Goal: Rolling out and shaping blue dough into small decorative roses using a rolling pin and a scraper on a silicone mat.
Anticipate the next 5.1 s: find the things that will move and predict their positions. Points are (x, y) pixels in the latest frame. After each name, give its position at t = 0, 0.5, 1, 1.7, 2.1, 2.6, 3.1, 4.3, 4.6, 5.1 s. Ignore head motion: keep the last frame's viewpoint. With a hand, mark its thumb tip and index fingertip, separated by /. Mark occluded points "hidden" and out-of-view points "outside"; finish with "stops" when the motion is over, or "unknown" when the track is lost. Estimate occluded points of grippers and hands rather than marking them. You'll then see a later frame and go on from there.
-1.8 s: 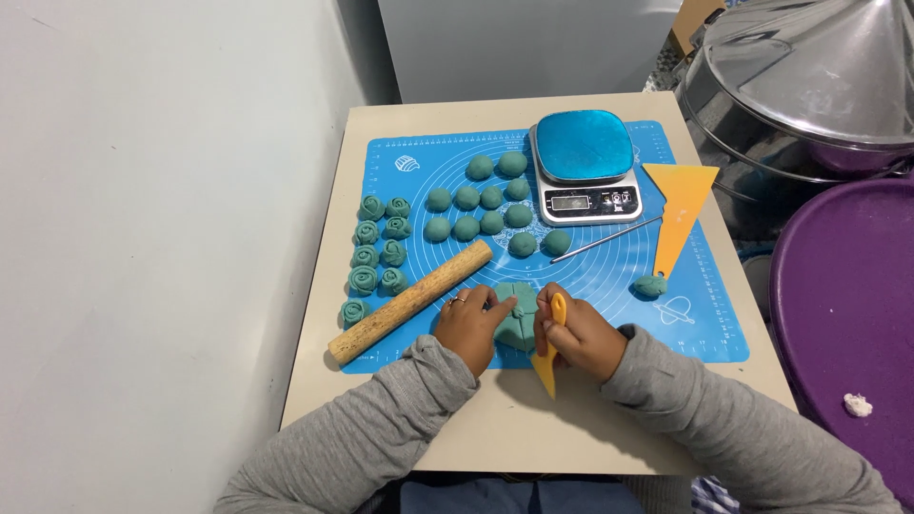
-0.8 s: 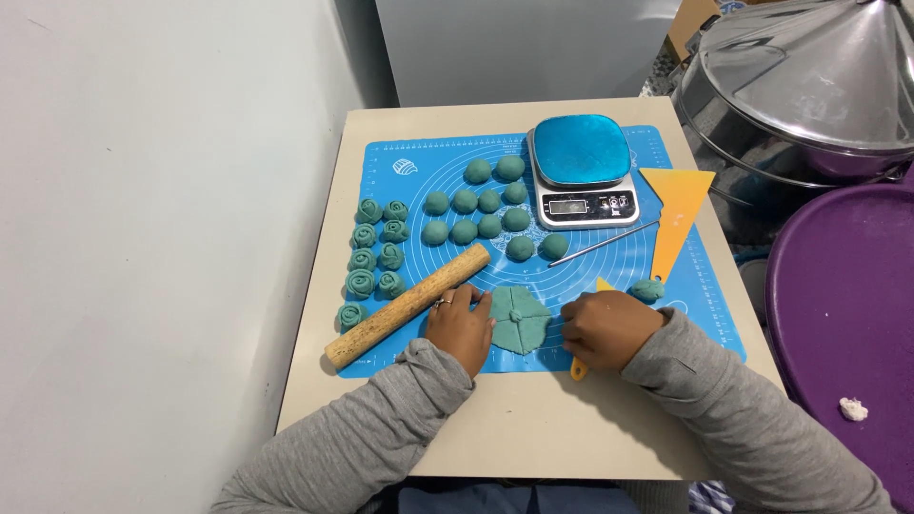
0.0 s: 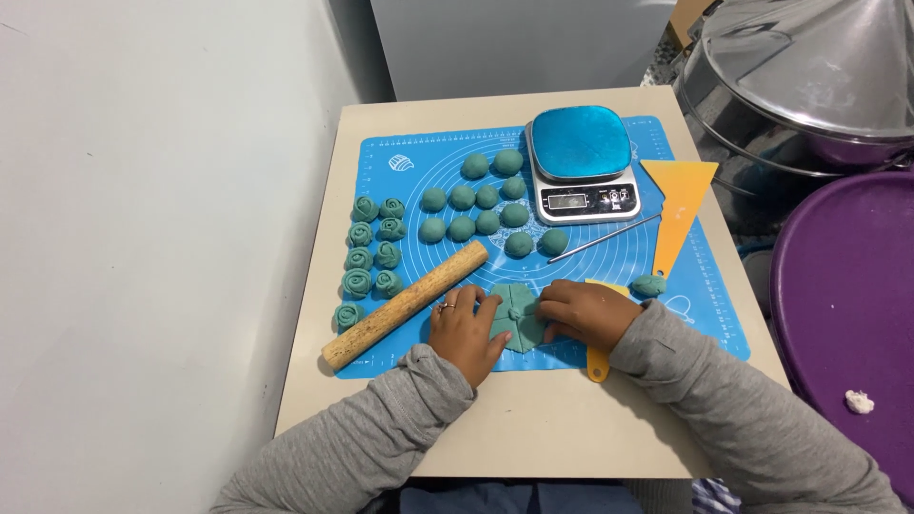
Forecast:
left hand: (505, 330)/(496, 302) (509, 337)/(496, 299) (513, 343)/(497, 310) (516, 320)/(510, 309) (511, 311)/(511, 305) (505, 308)/(510, 301) (507, 309)/(507, 306) (509, 318)/(501, 309) stops
right hand: (547, 331)/(536, 314) (540, 327)/(536, 324) (537, 310)/(528, 310) (532, 314)/(523, 303) (524, 325)/(524, 307) (527, 318)/(525, 307) stops

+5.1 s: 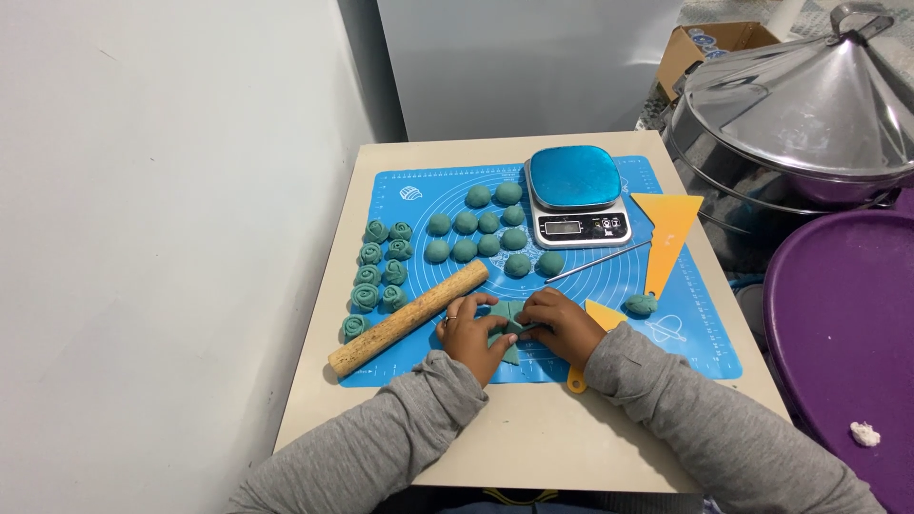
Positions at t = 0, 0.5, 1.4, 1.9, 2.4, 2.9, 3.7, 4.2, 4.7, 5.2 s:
right hand: (523, 332)/(519, 325) (524, 330)/(520, 324) (532, 320)/(526, 315) (533, 324)/(522, 316) (528, 331)/(518, 314) (529, 335)/(522, 312) (526, 336)/(520, 313) (522, 339)/(514, 307) (524, 340)/(515, 313) (523, 340)/(517, 317)

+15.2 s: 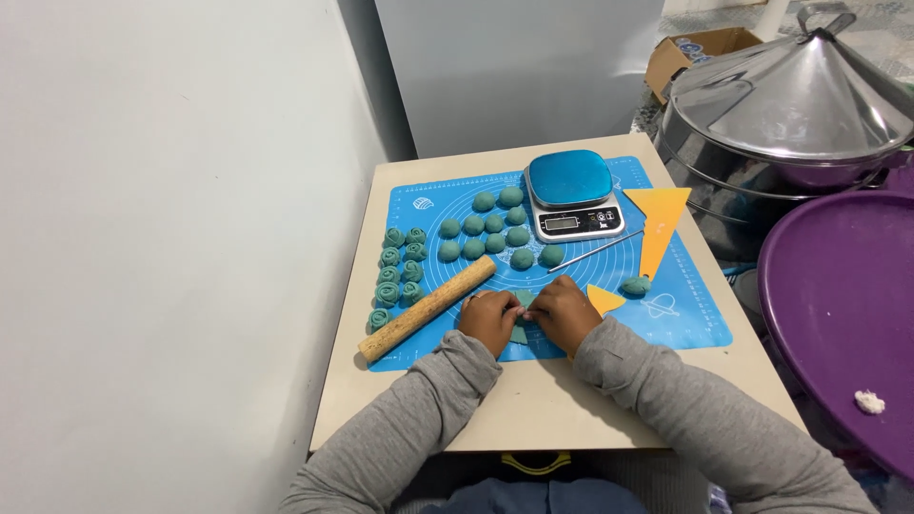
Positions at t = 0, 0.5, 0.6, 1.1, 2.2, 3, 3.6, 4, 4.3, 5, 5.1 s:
right hand: (528, 314)/(531, 313) (531, 321)/(530, 313) (530, 322)/(529, 313) (529, 322)/(529, 314) (524, 324)/(529, 316) (530, 322)/(533, 316) (528, 321)/(529, 311) (531, 320)/(531, 315) (532, 320)/(532, 315) (544, 307)/(539, 302) (562, 290)/(554, 283)

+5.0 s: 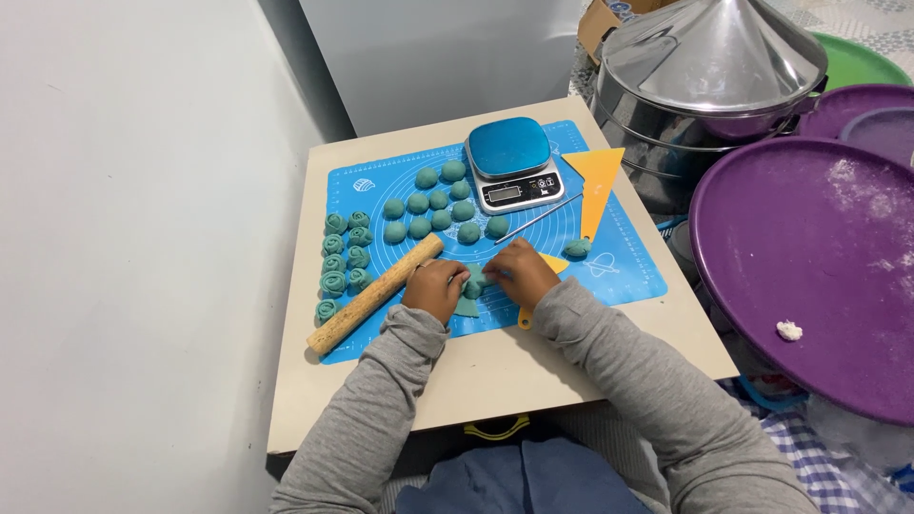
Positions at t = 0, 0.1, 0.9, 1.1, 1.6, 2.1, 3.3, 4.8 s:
small lump of blue dough: (576, 250) (576, 250) hidden hidden hidden (554, 235) stops
left hand: (463, 273)/(468, 272) (460, 273)/(464, 267) (505, 288)/(506, 284) (499, 281)/(502, 278) (459, 264)/(458, 258) (452, 272)/(460, 269) (458, 284)/(459, 279) (458, 287)/(460, 284)
right hand: (492, 276)/(487, 272) (508, 257)/(500, 251) (556, 245)/(550, 234) (547, 248)/(529, 220) (537, 248)/(530, 223) (542, 236)/(546, 223) (472, 293)/(465, 279) (474, 282)/(468, 277)

